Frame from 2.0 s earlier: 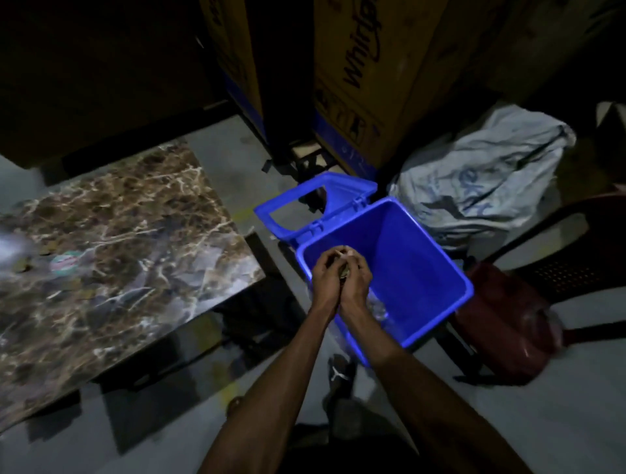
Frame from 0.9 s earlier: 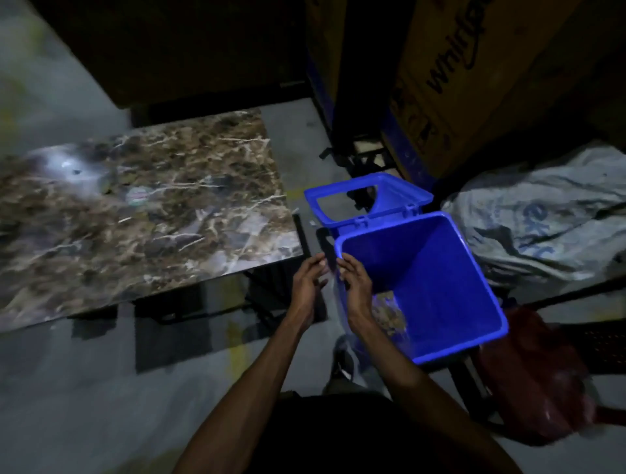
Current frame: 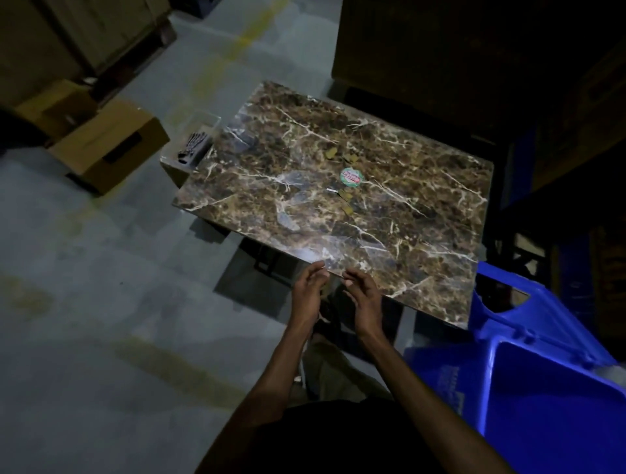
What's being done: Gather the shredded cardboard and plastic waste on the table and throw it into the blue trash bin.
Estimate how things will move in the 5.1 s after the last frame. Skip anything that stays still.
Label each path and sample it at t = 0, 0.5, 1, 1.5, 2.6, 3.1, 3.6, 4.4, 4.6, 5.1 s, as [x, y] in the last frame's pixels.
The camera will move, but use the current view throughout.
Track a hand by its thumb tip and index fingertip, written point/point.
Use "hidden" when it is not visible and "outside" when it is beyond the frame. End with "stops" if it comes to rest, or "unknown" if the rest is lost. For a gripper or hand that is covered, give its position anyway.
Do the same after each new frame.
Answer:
bunch of brown cardboard scraps: [343, 178] [343, 178] [343, 178] [341, 164] [343, 187] [324, 197] [302, 209] [292, 205] stops
left hand: [325, 274]/[326, 266] [320, 212]/[321, 207] [331, 186]/[329, 182] [335, 148]/[334, 145] [350, 182]/[346, 173] [349, 185]/[336, 195] [307, 187]/[302, 196] [286, 182]/[299, 185] [286, 180]/[299, 183] [287, 187]/[298, 189]
right hand: [349, 285]/[347, 273] [344, 225]/[344, 216] [335, 195]/[342, 191] [360, 152]/[359, 149] [366, 183]/[364, 184] [362, 200]/[357, 203] [347, 213]/[342, 211] [328, 201]/[330, 194] [332, 197]/[331, 196] [328, 210]/[331, 210]

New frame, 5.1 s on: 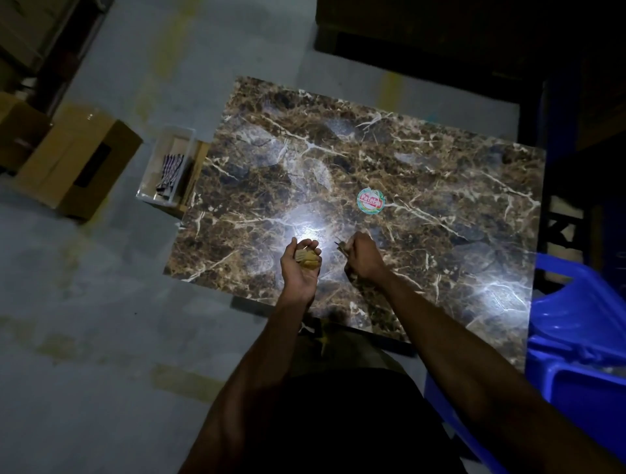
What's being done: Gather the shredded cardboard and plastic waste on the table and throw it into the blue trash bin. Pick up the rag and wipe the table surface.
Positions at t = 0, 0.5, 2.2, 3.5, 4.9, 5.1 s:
bunch of brown cardboard scraps: [307, 258] [339, 272] outside hidden hidden hidden
left hand: [297, 241]/[312, 244] [335, 254]/[347, 258] outside outside outside outside
right hand: [350, 255]/[354, 254] [352, 272]/[349, 268] outside outside [250, 446]/[255, 439] [221, 418]/[227, 413]

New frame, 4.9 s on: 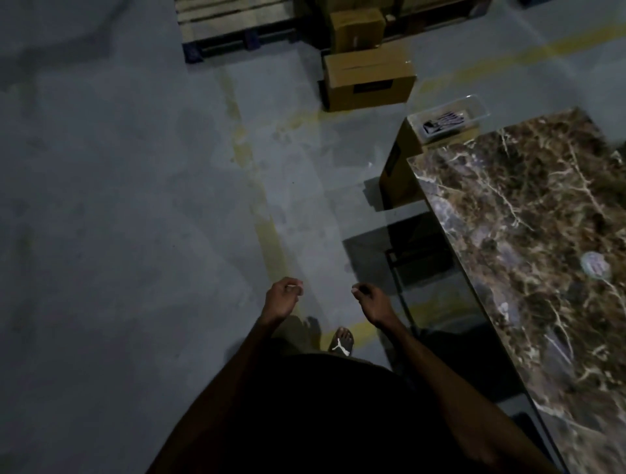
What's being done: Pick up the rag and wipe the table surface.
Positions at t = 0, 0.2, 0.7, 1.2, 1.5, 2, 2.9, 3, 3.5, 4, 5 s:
purple and white checked rag: [445, 123] [445, 123] [445, 123] [445, 123] [445, 123] [445, 123] [451, 123] [450, 125] [468, 99] outside outside
left hand: [301, 289]/[304, 290] [304, 249]/[307, 253] [309, 159]/[312, 160] [362, 104]/[364, 105] [399, 83]/[401, 87] [426, 78]/[420, 84] [456, 108]/[464, 109] [455, 113]/[464, 113] [475, 83]/[468, 90] outside outside
right hand: [353, 292]/[354, 294] [350, 260]/[351, 265] [365, 169]/[364, 174] [400, 118]/[397, 120] [421, 112]/[418, 110] [442, 107]/[437, 109] [443, 115]/[441, 121] [443, 115]/[441, 121] [467, 98]/[472, 103] outside outside

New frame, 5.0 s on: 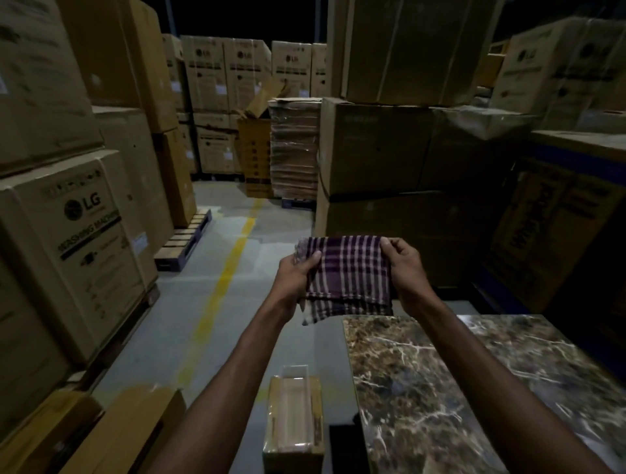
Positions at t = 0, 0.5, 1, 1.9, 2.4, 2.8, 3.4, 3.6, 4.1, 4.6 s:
purple and white checked rag: [346, 278] [425, 302] [506, 344] [406, 378] [398, 428] [402, 446] [416, 466] [407, 451] [403, 471] outside
left hand: [320, 254]/[323, 255] [401, 285]/[381, 255] [496, 329]/[509, 309] [394, 374]/[388, 364] outside/[371, 431] outside/[372, 429] outside/[372, 442] outside/[374, 447] outside/[369, 440] outside/[371, 439]
right hand: [383, 240]/[373, 246] [440, 269]/[442, 262] [525, 320]/[522, 300] [419, 373]/[419, 368] [413, 437]/[407, 416] [412, 463]/[399, 433] outside/[412, 462] [401, 472]/[397, 448] outside/[388, 470] outside

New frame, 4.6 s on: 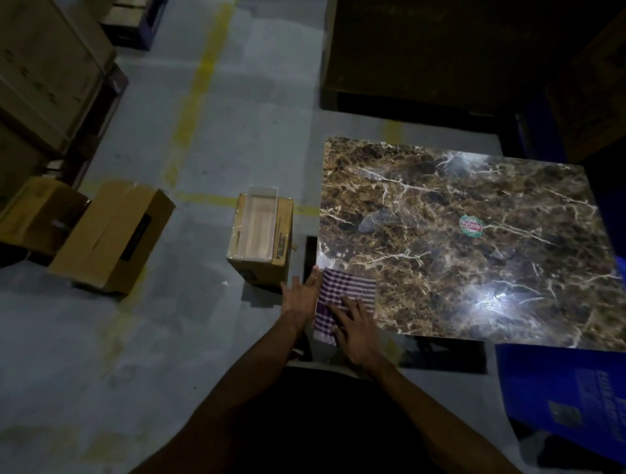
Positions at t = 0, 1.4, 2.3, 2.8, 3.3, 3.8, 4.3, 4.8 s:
purple and white checked rag: [345, 306] [355, 302] [377, 294] [386, 303] [398, 311] [422, 319] [440, 319] [430, 318]
left hand: [318, 310]/[319, 269] [312, 307]/[317, 274] [307, 320]/[316, 274] [308, 314]/[320, 276] [331, 321]/[330, 281] [350, 326]/[341, 281] [358, 322]/[353, 285] [358, 322]/[356, 288]
right hand: [334, 328]/[330, 307] [327, 300]/[340, 276] [355, 286]/[371, 265] [367, 294]/[379, 273] [378, 305]/[388, 282] [404, 315]/[407, 290] [422, 322]/[421, 297] [417, 323]/[409, 299]

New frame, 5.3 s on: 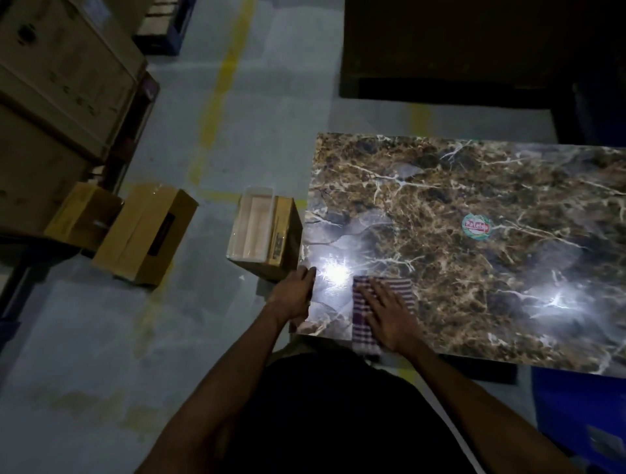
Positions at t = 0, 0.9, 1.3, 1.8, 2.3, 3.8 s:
purple and white checked rag: [382, 314] [324, 279] [332, 258] [368, 261] [408, 278] [366, 255]
left hand: [306, 307]/[312, 271] [297, 260]/[304, 228] [295, 263]/[301, 234] [308, 279]/[309, 254] [343, 312]/[336, 268] [304, 290]/[305, 240]
right hand: [366, 312]/[363, 287] [311, 276]/[314, 254] [316, 251]/[324, 233] [353, 253]/[362, 241] [393, 274]/[398, 252] [352, 253]/[361, 232]

